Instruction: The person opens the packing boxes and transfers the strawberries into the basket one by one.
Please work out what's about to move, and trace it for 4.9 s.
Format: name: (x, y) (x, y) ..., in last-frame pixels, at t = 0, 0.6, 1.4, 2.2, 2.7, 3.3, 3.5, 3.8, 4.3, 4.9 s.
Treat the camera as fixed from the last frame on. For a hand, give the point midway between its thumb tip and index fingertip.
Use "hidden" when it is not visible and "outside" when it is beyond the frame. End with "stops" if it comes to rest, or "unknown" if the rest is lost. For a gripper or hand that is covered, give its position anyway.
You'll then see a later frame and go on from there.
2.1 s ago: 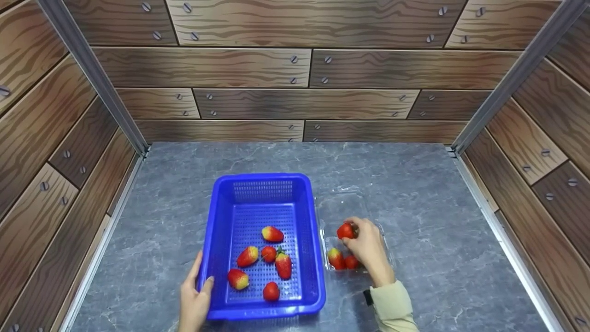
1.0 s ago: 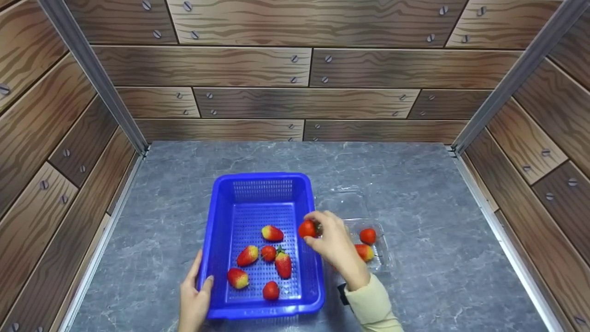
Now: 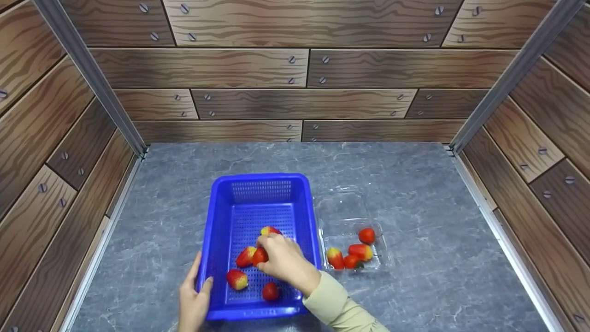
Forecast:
small round red strawberry: (261, 255) (257, 259) (256, 269) stops
right hand: (269, 259) (270, 261) (267, 268) (268, 256) (283, 238) (315, 227) (325, 230) (332, 237) (338, 248) (339, 256)

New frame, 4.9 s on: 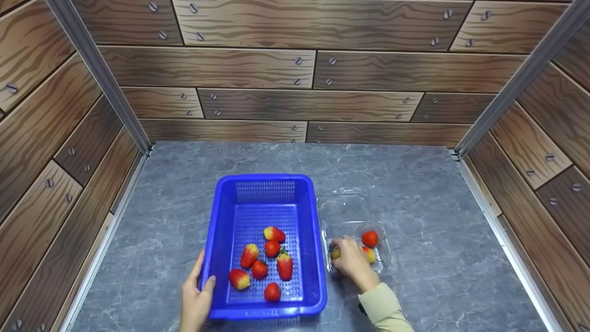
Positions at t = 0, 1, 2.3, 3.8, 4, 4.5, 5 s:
red strawberry with yellow top: (337, 255) (339, 246) (312, 244) (288, 290) stops
right hand: (341, 258) (342, 249) (313, 246) (295, 290) (294, 291) (294, 290) (292, 282)

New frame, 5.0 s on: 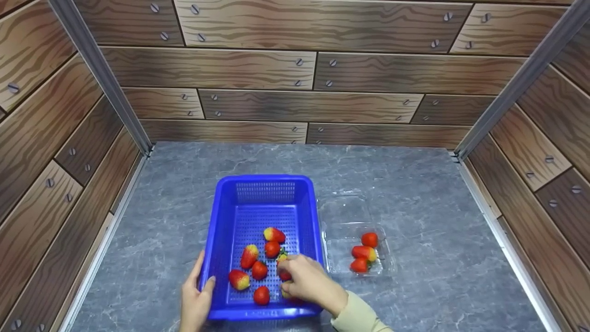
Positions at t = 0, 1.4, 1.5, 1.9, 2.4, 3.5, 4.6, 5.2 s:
red strawberry with green leaves: (360, 266) (360, 266) (360, 266) (360, 266) (360, 266) (355, 262) (350, 259) (353, 253)
right hand: (292, 282) (327, 241) (331, 241) (346, 245) (359, 255) (359, 264) (354, 265) (356, 257)

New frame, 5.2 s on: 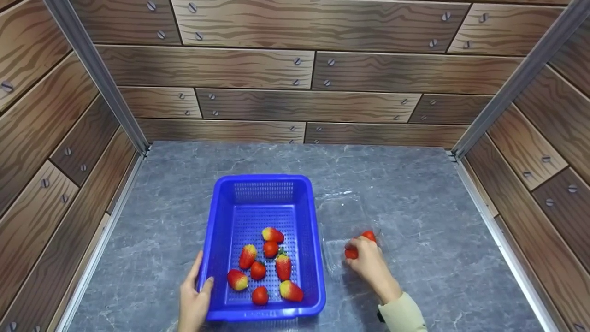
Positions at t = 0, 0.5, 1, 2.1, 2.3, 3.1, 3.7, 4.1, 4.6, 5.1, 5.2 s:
red strawberry with green leaves: (352, 253) (349, 253) (341, 261) (338, 254) (338, 252) (338, 242) (332, 227) (316, 227) (286, 247) (275, 270) (273, 274)
right hand: (354, 257) (352, 258) (344, 264) (340, 258) (341, 256) (340, 246) (333, 229) (317, 228) (289, 250) (278, 274) (277, 278)

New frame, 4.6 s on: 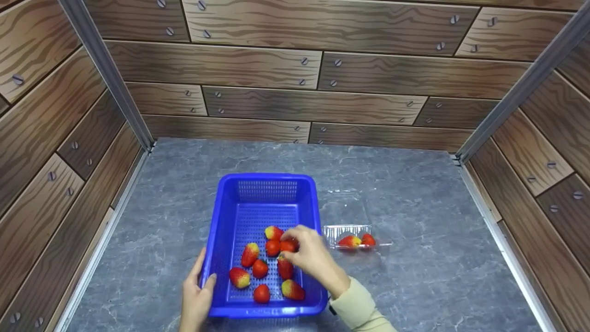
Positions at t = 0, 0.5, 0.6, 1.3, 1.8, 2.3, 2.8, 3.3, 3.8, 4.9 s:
red strawberry with green leaves: (289, 246) (277, 268) (275, 273) (272, 282) stops
clear plastic clamshell box: (350, 224) (350, 224) (350, 224) (350, 224) (350, 224) (350, 224) (350, 224) (349, 225) (352, 232) (356, 242)
right hand: (292, 249) (280, 273) (279, 277) (281, 286) (277, 284) (283, 262) (322, 230) (361, 228) (369, 242) (359, 256)

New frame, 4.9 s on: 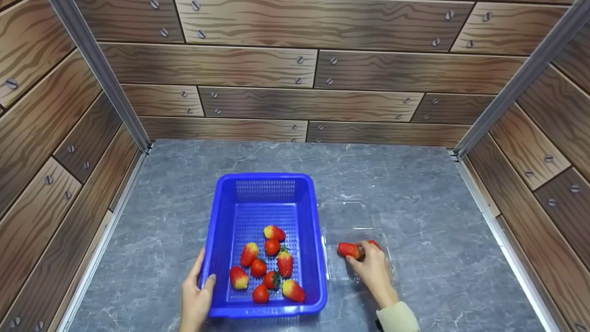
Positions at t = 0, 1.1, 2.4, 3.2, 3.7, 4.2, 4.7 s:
long red strawberry with yellow top: (349, 250) (340, 260) (341, 246) (342, 232) (336, 224) (323, 218) (302, 215)
clear plastic clamshell box: (355, 240) (355, 240) (352, 234) (350, 228) stops
right hand: (358, 254) (348, 261) (349, 249) (348, 235) (343, 226) (329, 220) (309, 219)

